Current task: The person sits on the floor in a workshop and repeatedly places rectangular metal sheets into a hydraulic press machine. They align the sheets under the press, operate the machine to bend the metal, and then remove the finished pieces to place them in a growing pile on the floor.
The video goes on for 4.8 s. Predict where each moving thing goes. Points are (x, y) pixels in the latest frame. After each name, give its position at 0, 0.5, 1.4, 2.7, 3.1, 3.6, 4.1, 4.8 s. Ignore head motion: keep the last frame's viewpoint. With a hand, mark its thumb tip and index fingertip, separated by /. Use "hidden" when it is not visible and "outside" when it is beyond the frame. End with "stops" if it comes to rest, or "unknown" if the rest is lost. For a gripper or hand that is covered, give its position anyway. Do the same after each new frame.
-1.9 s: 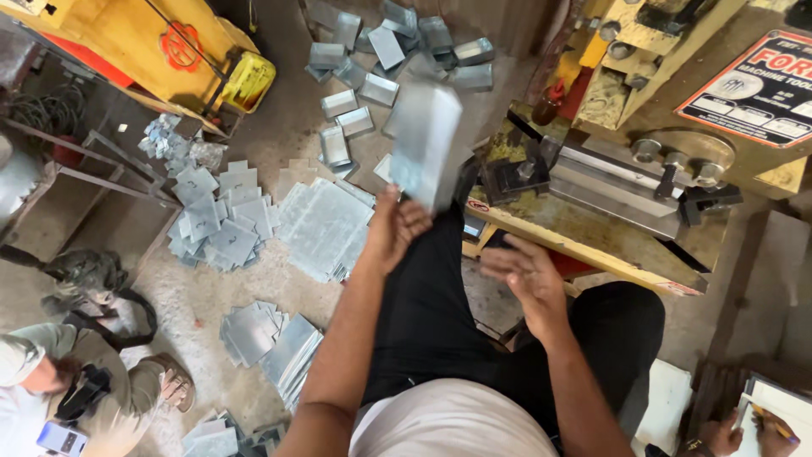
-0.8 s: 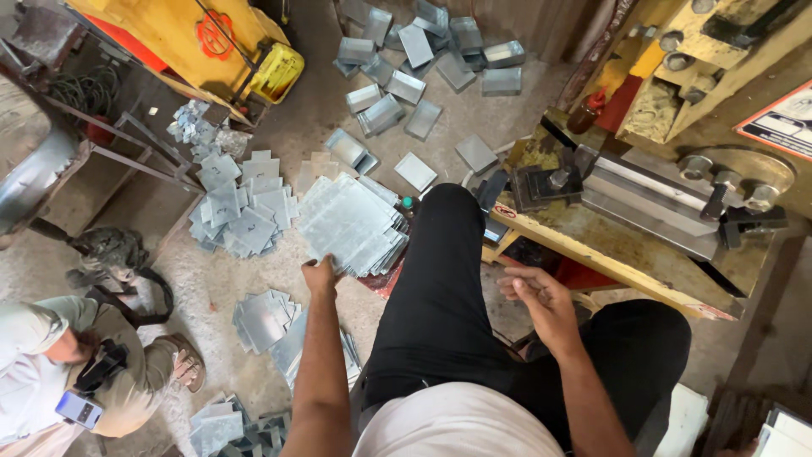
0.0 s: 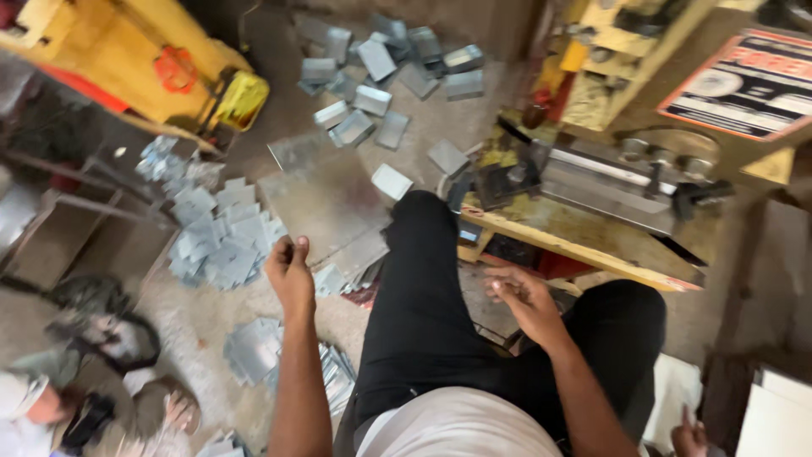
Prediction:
notched galvanized metal sheet: (325, 197) (538, 232) (589, 227) (585, 233) (583, 222) (578, 223) (594, 219) (623, 230)
left hand: (303, 240)/(306, 247) (479, 237)/(488, 234) (521, 237)/(528, 220) (553, 263)/(547, 233) (528, 215)/(532, 211) (512, 233)/(518, 221) (508, 218)/(523, 231) (542, 243)/(552, 240)
right hand: (495, 282)/(486, 272) (592, 290)/(591, 273) (638, 276)/(643, 259) (578, 391)/(539, 363) (625, 278)/(624, 258) (606, 289)/(608, 274) (665, 284)/(625, 262) (672, 271)/(665, 259)

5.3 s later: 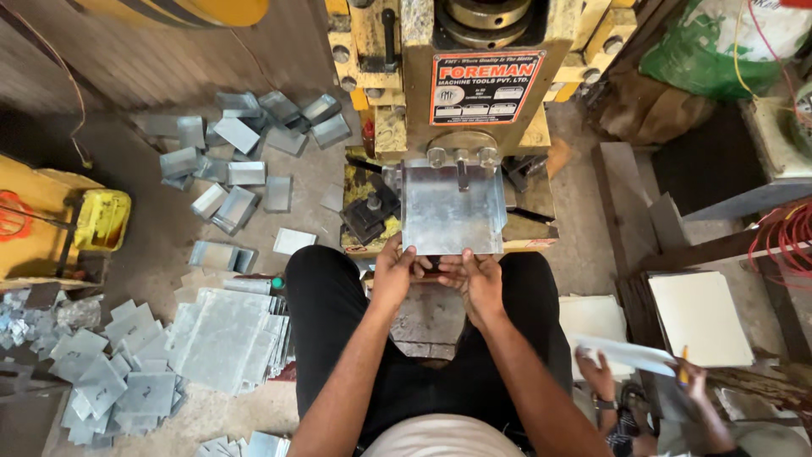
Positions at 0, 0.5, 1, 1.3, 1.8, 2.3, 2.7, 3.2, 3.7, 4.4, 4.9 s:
notched galvanized metal sheet: (452, 211) (449, 208) (451, 195) (470, 238) (447, 194) (450, 188) (455, 190) (447, 235) (305, 250) (147, 218) (147, 218)
notched galvanized metal sheet: hidden hidden hidden hidden hidden hidden hidden (221, 339) (221, 339) (234, 326) (223, 262)
left hand: (414, 246)/(416, 232) (433, 290)/(444, 286) (463, 210)/(469, 233) (418, 240)/(430, 249) (414, 235)/(399, 208) (415, 228)/(397, 205) (421, 224)/(388, 189) (398, 269)/(398, 260) (311, 285)/(319, 289) (213, 357)/(186, 383) (185, 302)/(192, 313)
right hand: (467, 250)/(455, 252) (465, 249)/(458, 252) (512, 237)/(474, 239) (558, 224)/(513, 204) (468, 231)/(497, 205) (473, 223)/(502, 200) (469, 218)/(508, 186) (495, 243)/(492, 240) (425, 290)/(405, 281) (410, 300)/(397, 295) (433, 287)/(420, 278)

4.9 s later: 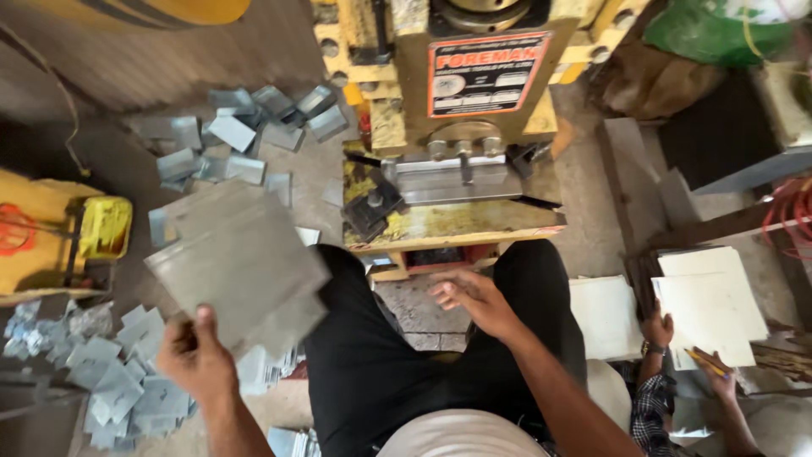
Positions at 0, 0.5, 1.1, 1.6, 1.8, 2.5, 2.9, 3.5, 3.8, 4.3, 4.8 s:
notched galvanized metal sheet: (239, 269) (463, 233) (465, 229) (463, 221) (465, 218) (478, 215) (444, 227) (468, 224) (466, 214) (464, 212) (465, 198)
left hand: (204, 310)/(211, 320) (416, 246)/(419, 237) (418, 261)/(420, 240) (414, 252)/(421, 243) (405, 244)/(422, 252) (403, 249)/(433, 237) (451, 272)/(454, 257) (420, 265)/(419, 265) (418, 255)/(423, 246) (403, 244)/(421, 246) (410, 240)/(435, 237)
right hand: (447, 286)/(434, 278) (526, 259)/(523, 236) (526, 251)/(527, 233) (526, 236)/(524, 223) (534, 223)/(522, 232) (532, 214)/(523, 208) (513, 295)/(497, 293) (522, 233)/(530, 210) (523, 225)/(522, 209) (533, 214)/(520, 207) (530, 193)/(520, 198)

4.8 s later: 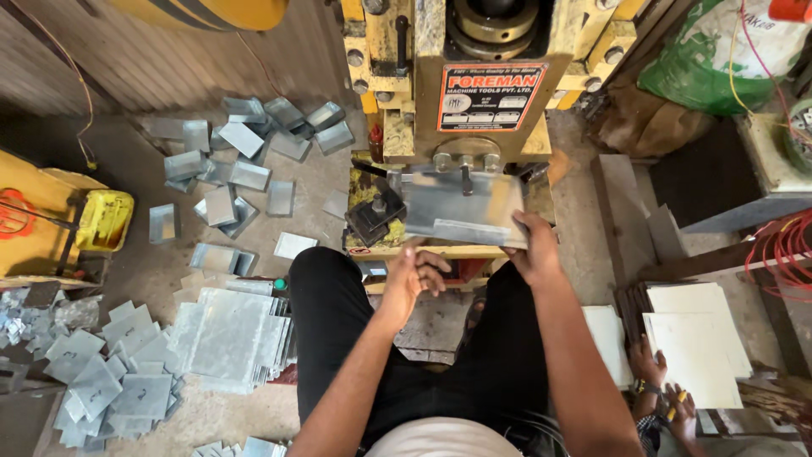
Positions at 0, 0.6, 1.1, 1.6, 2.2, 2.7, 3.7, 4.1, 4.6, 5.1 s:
notched galvanized metal sheet: (463, 209) (462, 220) (456, 215) (457, 206) (478, 237) (460, 200) (459, 230) (432, 259) (259, 177) (257, 161)
left hand: (408, 246)/(432, 245) (425, 257)/(422, 233) (431, 300)/(447, 294) (460, 221)/(464, 242) (393, 239)/(436, 235) (419, 234)/(410, 211) (402, 250)/(407, 245) (388, 279)/(389, 271) (266, 281)/(243, 268) (289, 322)/(281, 309)
right hand: (525, 208)/(516, 212) (475, 259)/(465, 261) (472, 258)/(465, 264) (506, 252)/(475, 261) (545, 238)/(522, 222) (484, 234)/(508, 199) (524, 234)/(493, 235) (473, 294)/(476, 246) (436, 307)/(421, 292) (436, 306)/(424, 293)

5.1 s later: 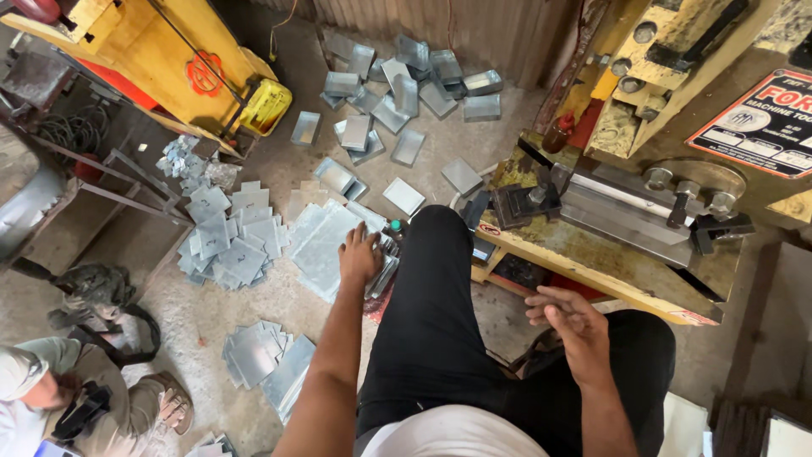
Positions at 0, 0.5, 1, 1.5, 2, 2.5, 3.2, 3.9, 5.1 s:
notched metal sheet with a small hole: (332, 250) (325, 253) (402, 192) (602, 267) (613, 255) (612, 251) (614, 235) (587, 261) (603, 242)
left hand: (380, 249)/(378, 235) (304, 262)/(304, 273) (345, 207)/(345, 205) (533, 256)/(534, 236) (530, 263)/(532, 254) (529, 254)/(531, 238) (516, 221)/(546, 234) (556, 311)/(569, 288) (515, 243)/(532, 259)
right hand: (548, 307)/(540, 289) (546, 299)/(538, 284) (542, 310)/(531, 293) (610, 332)/(612, 324) (630, 321)/(650, 297) (634, 314)/(649, 294) (713, 290)/(671, 266) (633, 367)/(605, 358) (665, 311)/(649, 289)

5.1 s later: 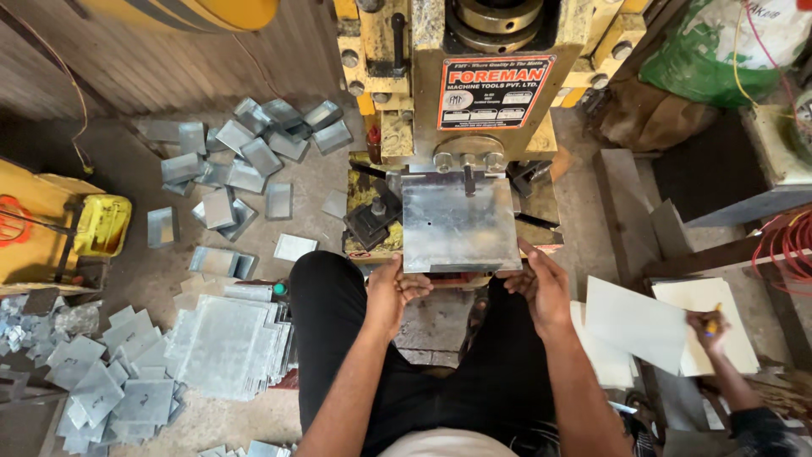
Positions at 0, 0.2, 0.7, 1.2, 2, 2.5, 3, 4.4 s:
notched metal sheet with a small hole: (459, 222) (459, 225) (475, 215) (460, 213) (461, 196) (496, 269) (461, 204) (436, 265)
left hand: (395, 257)/(417, 262) (385, 255)/(418, 263) (405, 256)/(433, 251) (417, 255)/(415, 245) (453, 266)/(454, 267) (462, 272)/(468, 289) (427, 246)/(408, 215) (400, 285)/(401, 286)
right hand: (533, 254)/(517, 240) (541, 252)/(519, 241) (530, 221)/(529, 218) (473, 257)/(467, 254) (476, 258)/(477, 248) (562, 241)/(517, 231) (479, 244)/(511, 204) (470, 284)/(488, 243)

